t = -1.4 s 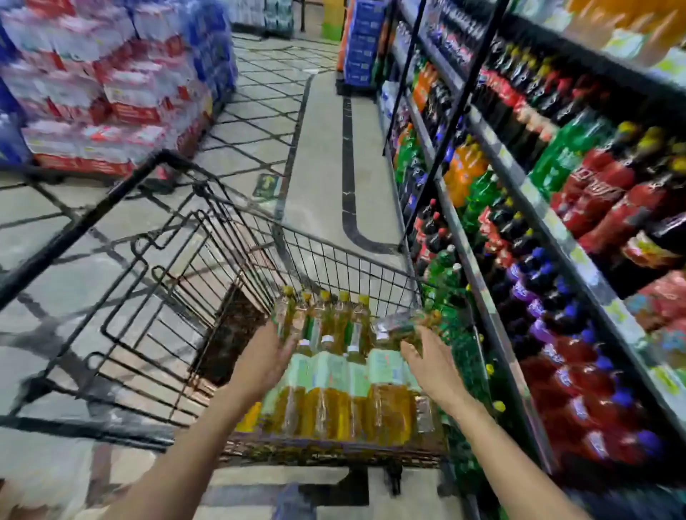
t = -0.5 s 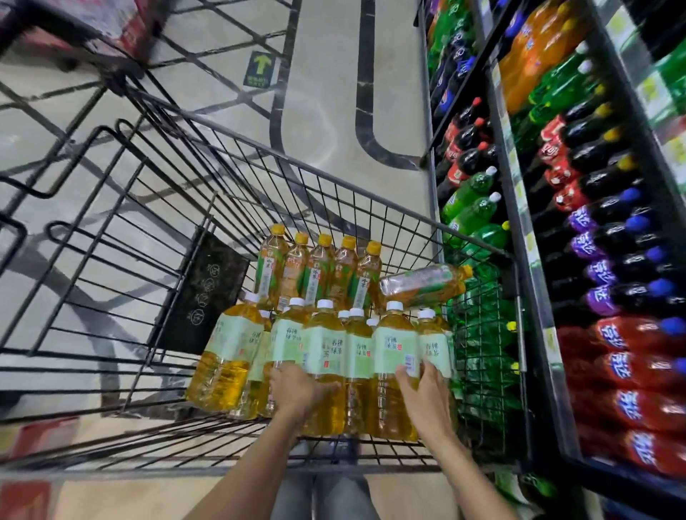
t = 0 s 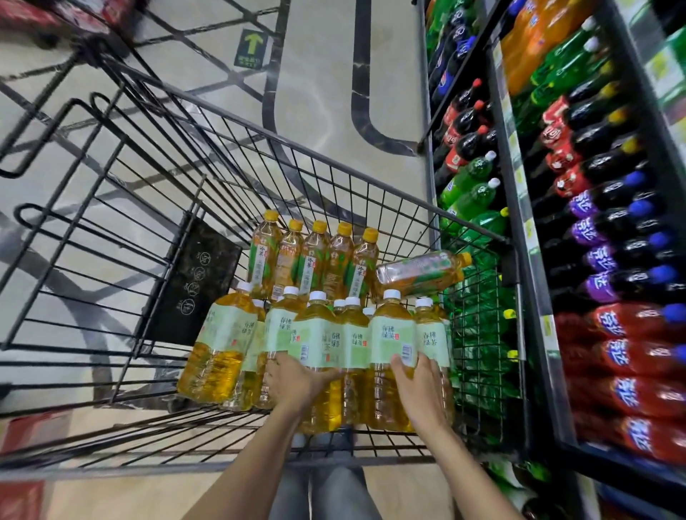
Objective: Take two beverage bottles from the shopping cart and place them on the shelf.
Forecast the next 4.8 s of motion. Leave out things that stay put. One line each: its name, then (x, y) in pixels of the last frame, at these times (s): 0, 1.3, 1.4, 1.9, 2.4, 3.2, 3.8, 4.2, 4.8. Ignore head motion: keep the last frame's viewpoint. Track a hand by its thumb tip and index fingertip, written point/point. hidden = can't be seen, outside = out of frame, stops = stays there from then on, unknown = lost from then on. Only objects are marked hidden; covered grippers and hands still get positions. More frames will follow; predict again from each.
large green tea bottle with white cap: (317, 359) (318, 343) (326, 335) (476, 301) hidden hidden hidden hidden hidden
large green tea bottle with white cap: (392, 360) (387, 362) (399, 357) (591, 417) hidden hidden hidden hidden hidden
left hand: (345, 363)/(299, 367) (345, 369)/(323, 339) (349, 362)/(331, 329) (509, 312)/(491, 318) unknown
right hand: (394, 353)/(407, 350) (368, 352)/(388, 351) (381, 356)/(399, 349) (636, 437)/(587, 392) unknown

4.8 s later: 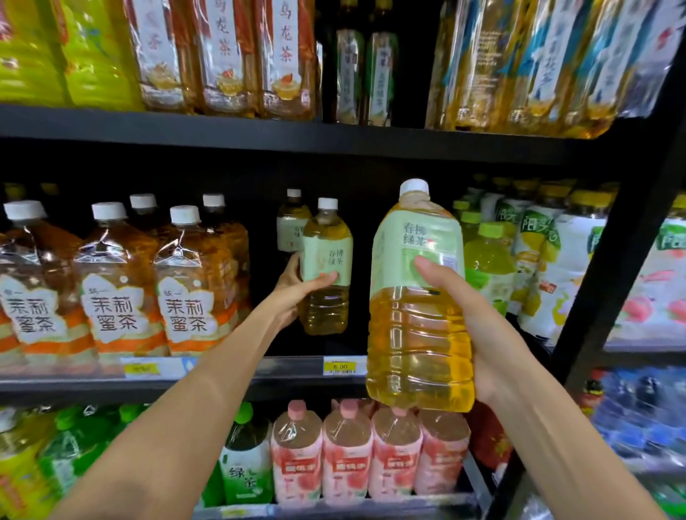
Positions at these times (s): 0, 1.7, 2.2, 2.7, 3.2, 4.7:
large green tea bottle with white cap: (326, 268) (332, 238) stops
large green tea bottle with white cap: (419, 300) (437, 302) (442, 310) (409, 294) (322, 254) (297, 252)
left hand: (337, 277)/(316, 253) (330, 270)/(316, 270) (324, 272)/(321, 268) (329, 279)/(329, 266) (287, 398)/(306, 351) (272, 401)/(305, 349)
right hand: (412, 269)/(381, 285) (431, 253)/(430, 269) (438, 264)/(427, 270) (382, 269)/(358, 278) (301, 243)/(319, 254) (285, 280)/(302, 265)

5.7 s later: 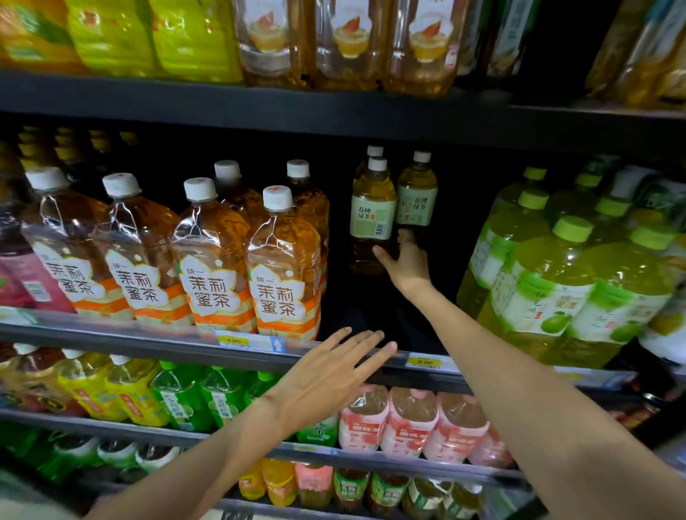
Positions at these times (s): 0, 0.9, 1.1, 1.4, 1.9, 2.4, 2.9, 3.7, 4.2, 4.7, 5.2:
right hand: (376, 249)/(398, 232) outside unknown

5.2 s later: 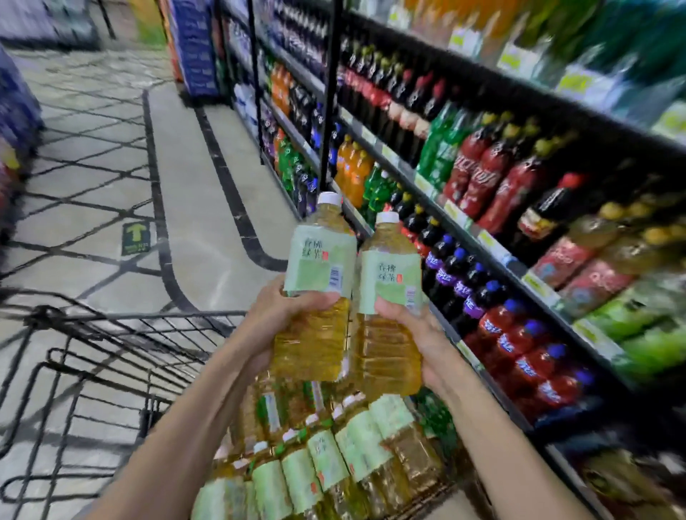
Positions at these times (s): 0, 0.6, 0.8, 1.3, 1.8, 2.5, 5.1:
large green tea bottle with white cap: (317, 289) (619, 355) outside hidden hidden hidden hidden
large green tea bottle with white cap: (388, 305) outside outside hidden hidden hidden hidden
left hand: (337, 306)/(332, 283) outside/(620, 339) outside unknown
right hand: (372, 309)/(374, 294) outside outside unknown

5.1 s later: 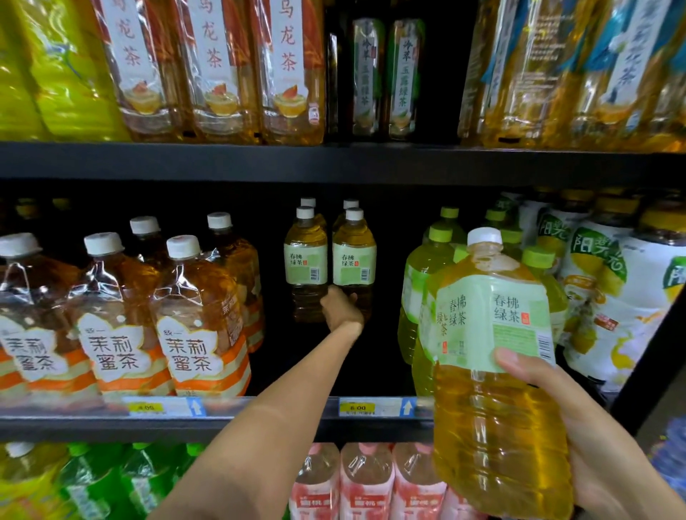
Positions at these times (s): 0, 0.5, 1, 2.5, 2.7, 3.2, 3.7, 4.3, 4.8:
large green tea bottle with white cap: hidden hidden (465, 363) (296, 297) (295, 305) (298, 298) (301, 285) (284, 274) (284, 274)

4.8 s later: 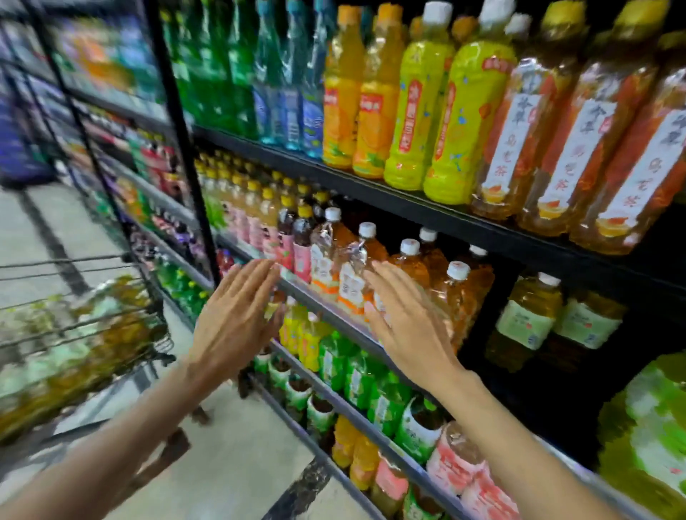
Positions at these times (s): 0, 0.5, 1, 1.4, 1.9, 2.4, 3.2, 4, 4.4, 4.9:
large green tea bottle with white cap: hidden hidden hidden outside outside outside outside (48, 329) (51, 317) (35, 289)
large green tea bottle with white cap: hidden hidden hidden hidden (97, 311) (97, 311) (97, 311) (107, 314) (97, 317) (82, 275)
left hand: (285, 296)/(270, 273) outside outside outside outside outside (5, 348)/outside (62, 316)/(53, 329) (55, 297)/(55, 318) (39, 272)/(47, 289)
right hand: (364, 300)/(366, 275) (53, 275)/(71, 253) outside outside outside outside/(13, 338) (78, 299)/(86, 294) (86, 322)/(129, 318) (83, 331)/(113, 318) (82, 270)/(89, 287)

